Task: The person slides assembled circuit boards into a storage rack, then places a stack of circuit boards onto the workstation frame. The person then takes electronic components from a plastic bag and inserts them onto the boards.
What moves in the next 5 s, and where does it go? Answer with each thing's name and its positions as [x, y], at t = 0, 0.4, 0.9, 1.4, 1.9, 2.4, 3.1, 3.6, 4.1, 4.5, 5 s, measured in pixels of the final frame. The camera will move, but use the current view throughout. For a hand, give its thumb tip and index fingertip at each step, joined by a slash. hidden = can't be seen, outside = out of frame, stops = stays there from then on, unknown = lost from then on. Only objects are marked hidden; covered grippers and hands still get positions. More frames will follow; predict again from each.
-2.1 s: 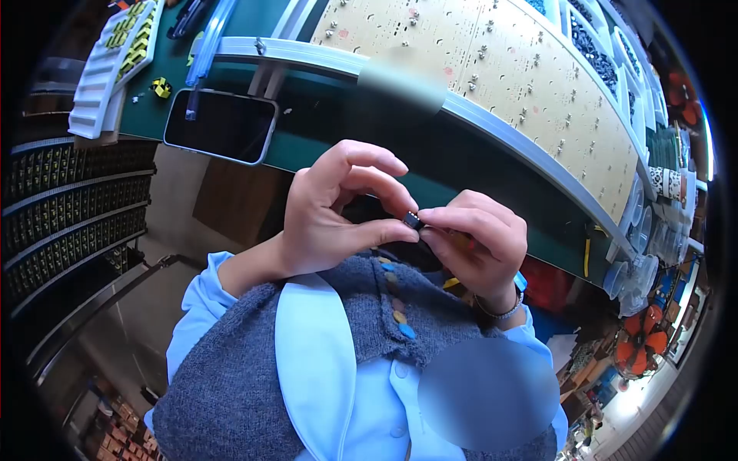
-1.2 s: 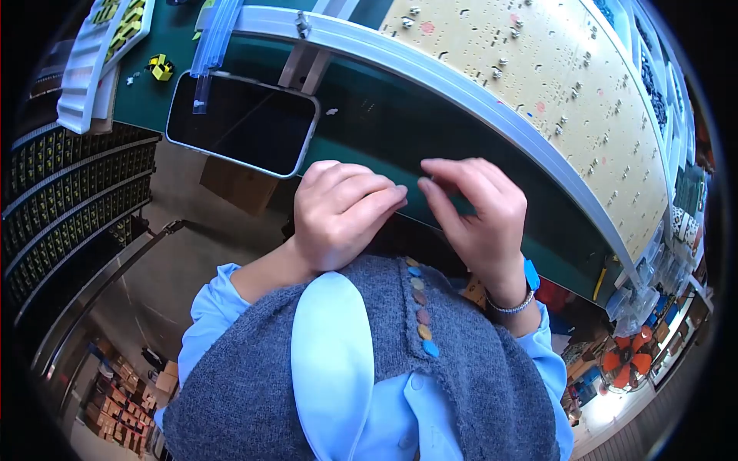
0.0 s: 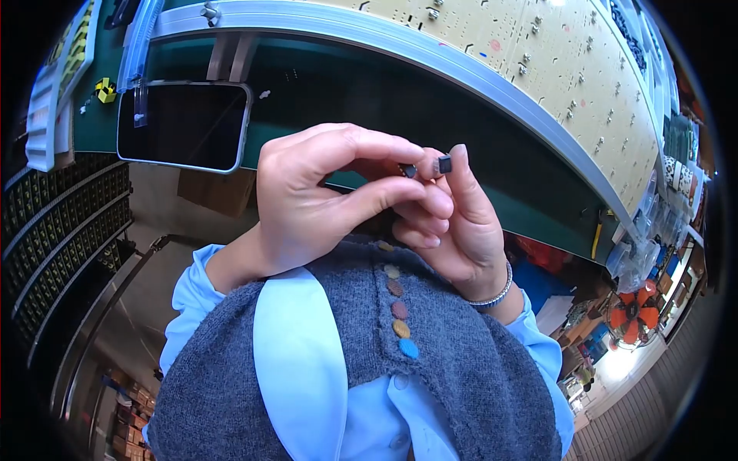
small black IC chip: [408, 171] [411, 180] [410, 179] [406, 176] [362, 142] [281, 116] hidden hidden hidden hidden hidden
small black IC chip: [444, 165] [442, 172] [441, 174] [439, 170] [427, 154] hidden hidden hidden hidden hidden hidden
left hand: [414, 202]/[408, 155] [409, 201]/[403, 159] [402, 206]/[400, 163] [404, 202]/[398, 160] [359, 162]/[351, 131] [280, 124]/[271, 110] [436, 207]/[467, 194] [499, 208]/[520, 196] [465, 184]/[484, 160] [457, 174]/[473, 155] [465, 176]/[478, 160]
right hand: [465, 144]/[426, 169] [465, 151]/[425, 176] [465, 149]/[424, 175] [461, 146]/[423, 171] [448, 140]/[417, 157] [323, 118]/[333, 79] [567, 215]/[578, 205] [619, 283]/[619, 281] [622, 288]/[614, 289] [630, 287]/[625, 286] [664, 243]/[664, 243]

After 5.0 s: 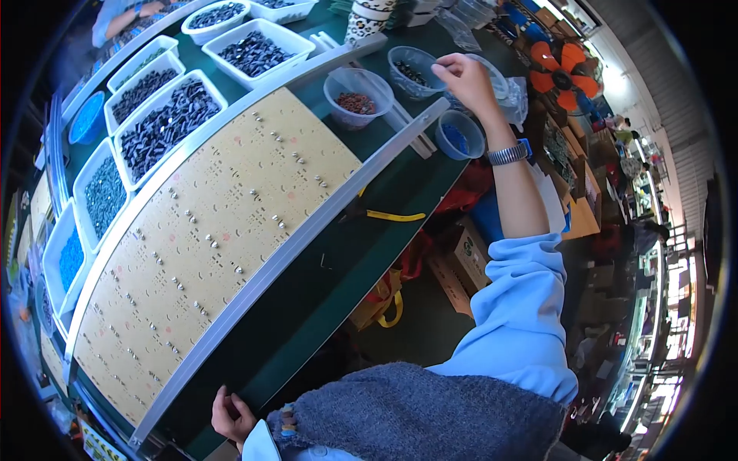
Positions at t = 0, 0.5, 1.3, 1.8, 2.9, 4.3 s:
clear plastic bag of components: [514, 101] [514, 101] [534, 106] [324, 371] [251, 373] [207, 421]
left hand: [231, 396]/[221, 387] [228, 398]/[217, 389] [225, 393]/[221, 387] [277, 443]/[248, 370] [235, 400]/[216, 387] [196, 418]/[183, 400]
right hand: [435, 68]/[440, 62] [504, 57]/[511, 50] [554, 108]/[557, 107] [400, 367]/[385, 362] [261, 373]/[256, 370] [151, 368]/[143, 364]

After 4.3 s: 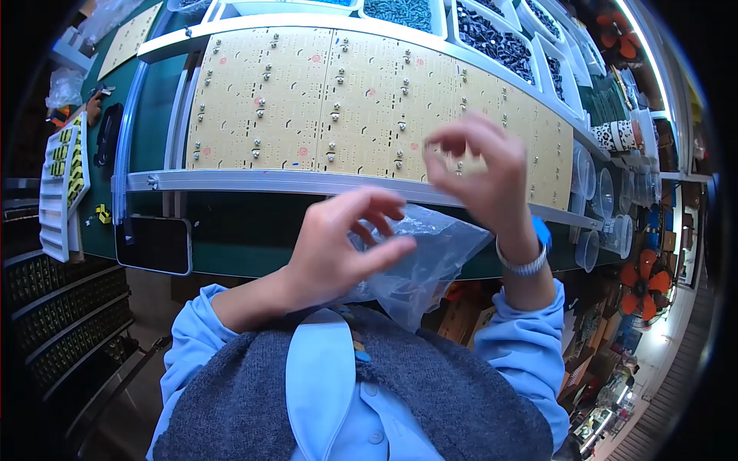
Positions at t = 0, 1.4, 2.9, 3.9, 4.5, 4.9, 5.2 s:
handful of small metal components: hidden hidden hidden [502, 227] [491, 230] [483, 232] [477, 234]
left hand: [411, 245]/[403, 215] [385, 239]/[382, 230] [412, 241]/[416, 232] [505, 181]/[535, 202] [528, 217]/[529, 224] [519, 220]/[520, 229] [494, 211]/[506, 220]
right hand: [431, 157]/[433, 146] [435, 273]/[422, 248] [508, 258]/[517, 249] [529, 225]/[535, 215] [532, 225]/[539, 219] [521, 231]/[526, 223] [522, 186]/[528, 182]

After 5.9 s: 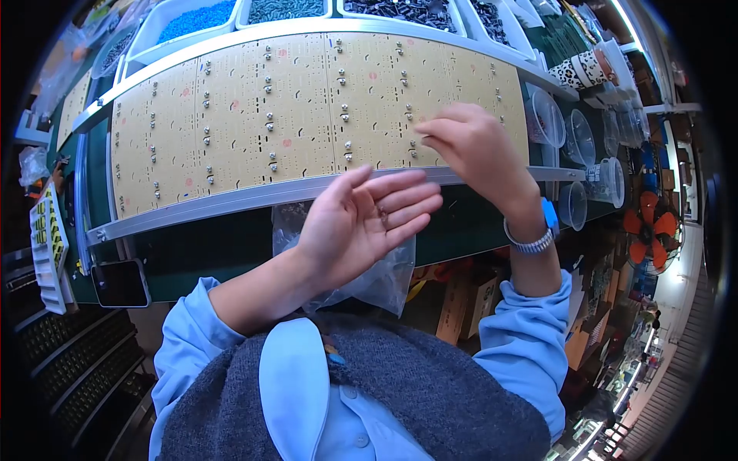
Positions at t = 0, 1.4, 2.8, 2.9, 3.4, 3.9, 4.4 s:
left hand: [369, 166]/[424, 178] [408, 186]/[419, 190] [414, 174]/[415, 172] [416, 173]/[408, 172] [414, 170]/[414, 180] [409, 192]/[430, 189] [391, 161]/[427, 171]
right hand: [430, 147]/[430, 138] [433, 195]/[437, 186] [458, 114]/[450, 107] [434, 174]/[426, 163] [430, 163]/[430, 156] [462, 65]/[462, 62] [468, 58]/[469, 50]

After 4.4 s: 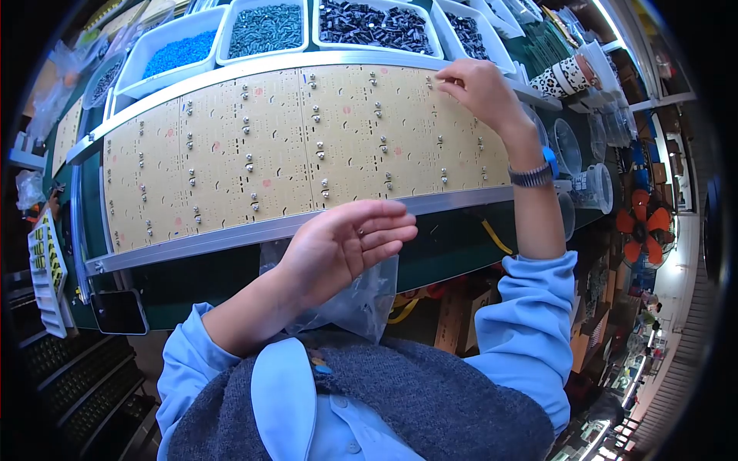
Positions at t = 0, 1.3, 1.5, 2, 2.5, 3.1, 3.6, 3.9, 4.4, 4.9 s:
clear plastic bag of components: [348, 300] [348, 300] [348, 300] [333, 280] [328, 270] [332, 270] [337, 267] [339, 266] [341, 263] [357, 260]
left hand: [362, 200]/[400, 206] [383, 210]/[396, 206] [390, 307]/[407, 271] [343, 312]/[344, 312] [349, 333]/[357, 328] [375, 347]/[382, 340] [383, 343]/[389, 334] [384, 341]/[389, 334] [382, 339]/[392, 331] [378, 329]/[382, 324]
right hand: [442, 82]/[442, 74] [407, 192]/[405, 186] [444, 111]/[444, 106] [441, 107]/[440, 101] [350, 318]/[325, 308] [347, 300]/[325, 278] [366, 308]/[343, 288] [361, 310]/[340, 290] [353, 304]/[332, 288] [359, 304]/[351, 293]

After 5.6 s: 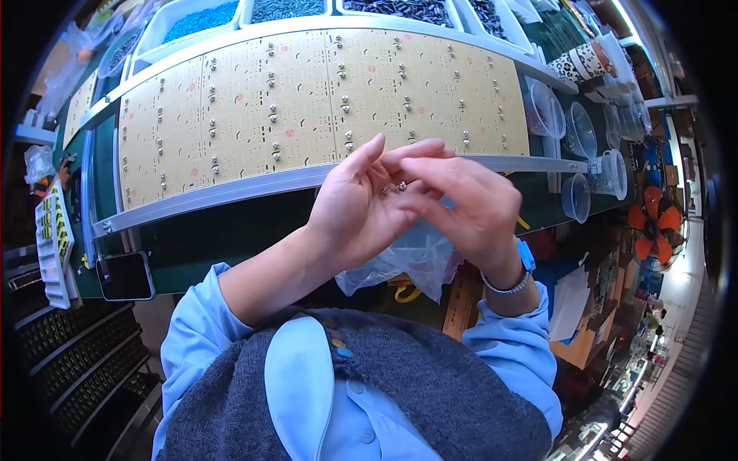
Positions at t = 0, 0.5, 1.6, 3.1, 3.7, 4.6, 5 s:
left hand: [376, 133]/[441, 146] [385, 139]/[430, 151] [417, 166]/[426, 168] unknown
right hand: [414, 195]/[417, 169] [426, 188]/[425, 170] [437, 171]/[445, 162] [466, 82]/[467, 76] [464, 81]/[467, 73] [433, 184]/[437, 171] [448, 181]/[453, 170]

